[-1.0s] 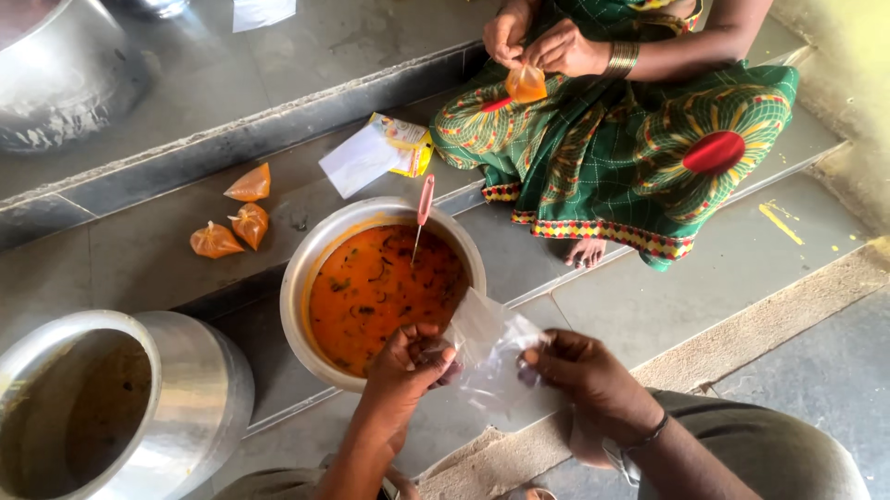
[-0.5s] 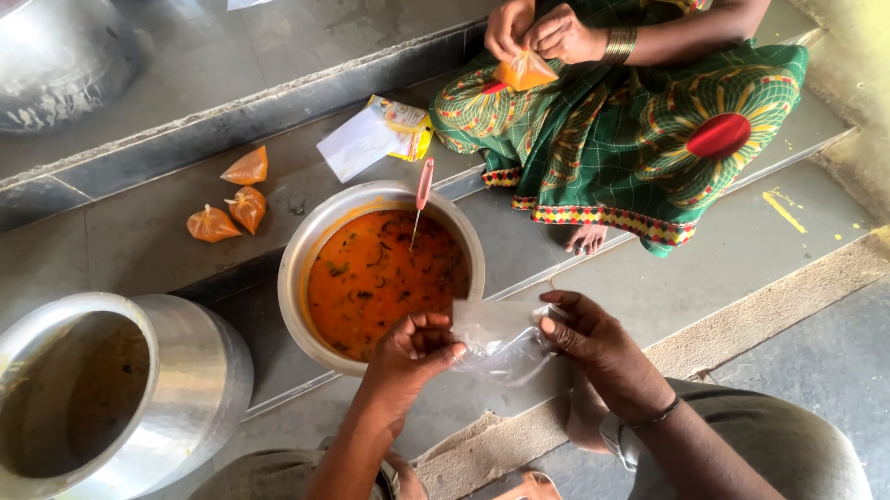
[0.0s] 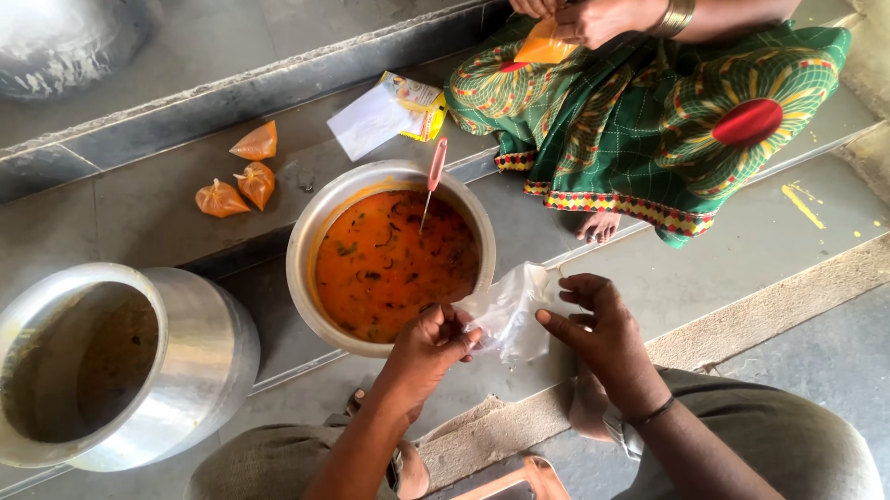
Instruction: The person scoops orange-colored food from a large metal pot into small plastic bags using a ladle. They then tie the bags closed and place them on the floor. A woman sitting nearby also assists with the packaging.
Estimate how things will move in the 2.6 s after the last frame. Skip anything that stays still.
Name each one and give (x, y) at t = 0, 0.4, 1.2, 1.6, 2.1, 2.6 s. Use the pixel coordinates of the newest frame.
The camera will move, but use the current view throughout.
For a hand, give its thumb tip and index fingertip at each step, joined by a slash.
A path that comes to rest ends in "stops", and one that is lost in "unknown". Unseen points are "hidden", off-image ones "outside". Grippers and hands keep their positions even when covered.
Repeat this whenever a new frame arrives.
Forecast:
empty clear plastic bag: (509, 314) (503, 315) (523, 322) (514, 342) (503, 323) (512, 334)
left hand: (477, 335)/(470, 325) (479, 338)/(455, 301) (492, 339)/(482, 330) (486, 352)/(489, 341) (484, 358)/(493, 300) (497, 366)/(504, 318)
right hand: (543, 317)/(565, 282) (544, 321)/(565, 295) (516, 349)/(544, 314) (546, 344)/(529, 331) (536, 348)/(523, 315) (533, 340)/(535, 315)

